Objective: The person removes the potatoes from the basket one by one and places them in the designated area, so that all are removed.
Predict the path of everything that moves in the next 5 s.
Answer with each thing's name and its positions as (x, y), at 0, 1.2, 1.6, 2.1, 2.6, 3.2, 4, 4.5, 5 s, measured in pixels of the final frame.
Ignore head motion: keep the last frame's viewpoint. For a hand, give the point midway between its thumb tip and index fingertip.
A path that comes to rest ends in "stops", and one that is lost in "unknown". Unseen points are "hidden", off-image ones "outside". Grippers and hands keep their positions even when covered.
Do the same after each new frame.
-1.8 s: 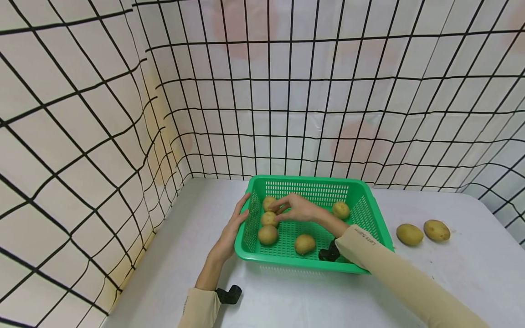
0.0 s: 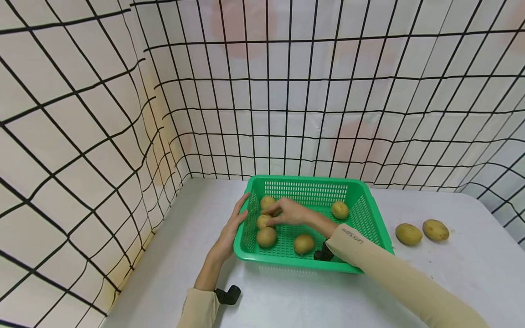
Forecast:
yellow potato: (265, 221) (265, 223) (266, 219) (270, 213) (274, 208) (285, 197) (304, 190) (321, 185) (345, 185)
right hand: (268, 218) (266, 221) (268, 216) (273, 210) (276, 205) (287, 194) (307, 187) (324, 183) (350, 181)

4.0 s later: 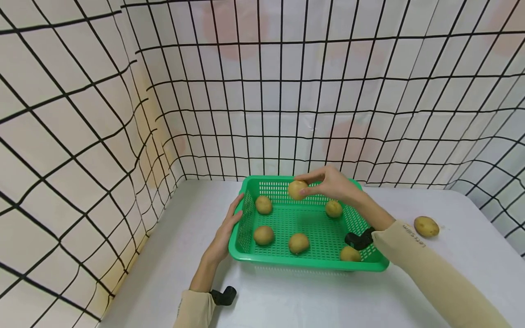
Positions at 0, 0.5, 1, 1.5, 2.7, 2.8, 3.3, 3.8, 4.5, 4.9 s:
yellow potato: (298, 190) (314, 185) (338, 184) (367, 189) (413, 221) (416, 223) (424, 235) (425, 243) stops
right hand: (300, 187) (317, 182) (342, 180) (371, 183) (416, 214) (418, 217) (431, 229) (430, 235) stops

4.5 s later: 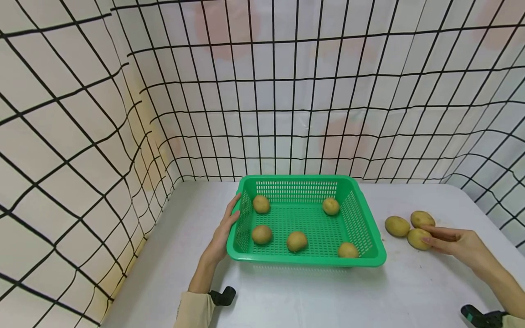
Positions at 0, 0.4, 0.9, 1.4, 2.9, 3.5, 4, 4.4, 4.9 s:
right hand: (425, 230) (429, 229) (421, 211) (387, 191) (297, 181) (279, 188) (271, 203) (268, 213) (262, 225)

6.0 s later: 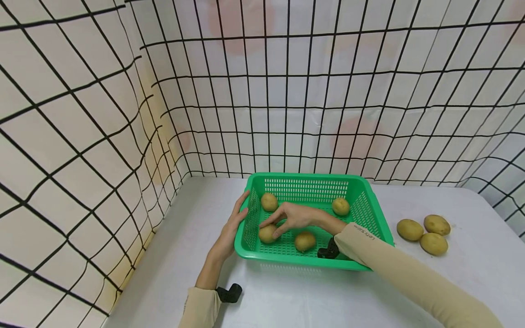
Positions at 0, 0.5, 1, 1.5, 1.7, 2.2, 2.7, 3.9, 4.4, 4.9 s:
oblong brownish potato: (268, 233) (270, 233) (270, 225) (271, 218) (273, 214) (282, 198) (300, 187) (370, 187) (397, 200) (420, 216)
right hand: (270, 232) (270, 231) (271, 224) (273, 216) (275, 212) (284, 196) (303, 185) (376, 184) (403, 196) (425, 211)

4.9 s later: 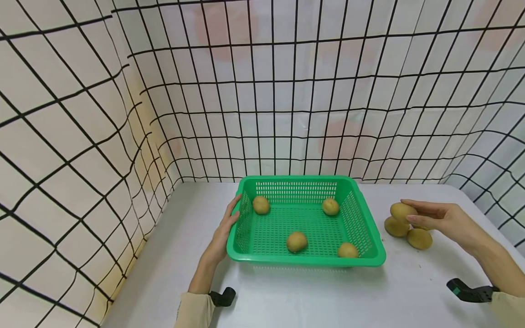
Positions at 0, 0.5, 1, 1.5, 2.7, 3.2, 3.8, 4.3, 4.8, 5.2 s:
oblong brownish potato: (404, 212) (425, 222) (446, 235) (446, 242) stops
right hand: (408, 207) (430, 218) (449, 229) (449, 234) (449, 232) (452, 229) (433, 204) (393, 176) (357, 163) (331, 164)

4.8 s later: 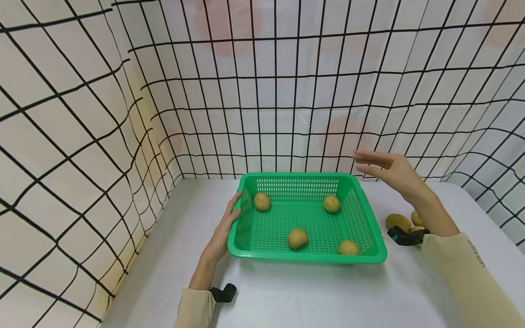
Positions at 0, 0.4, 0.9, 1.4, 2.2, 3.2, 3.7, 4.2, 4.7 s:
right hand: (360, 160) (333, 161) (301, 167) (283, 173) (270, 189) (266, 197) (264, 199) stops

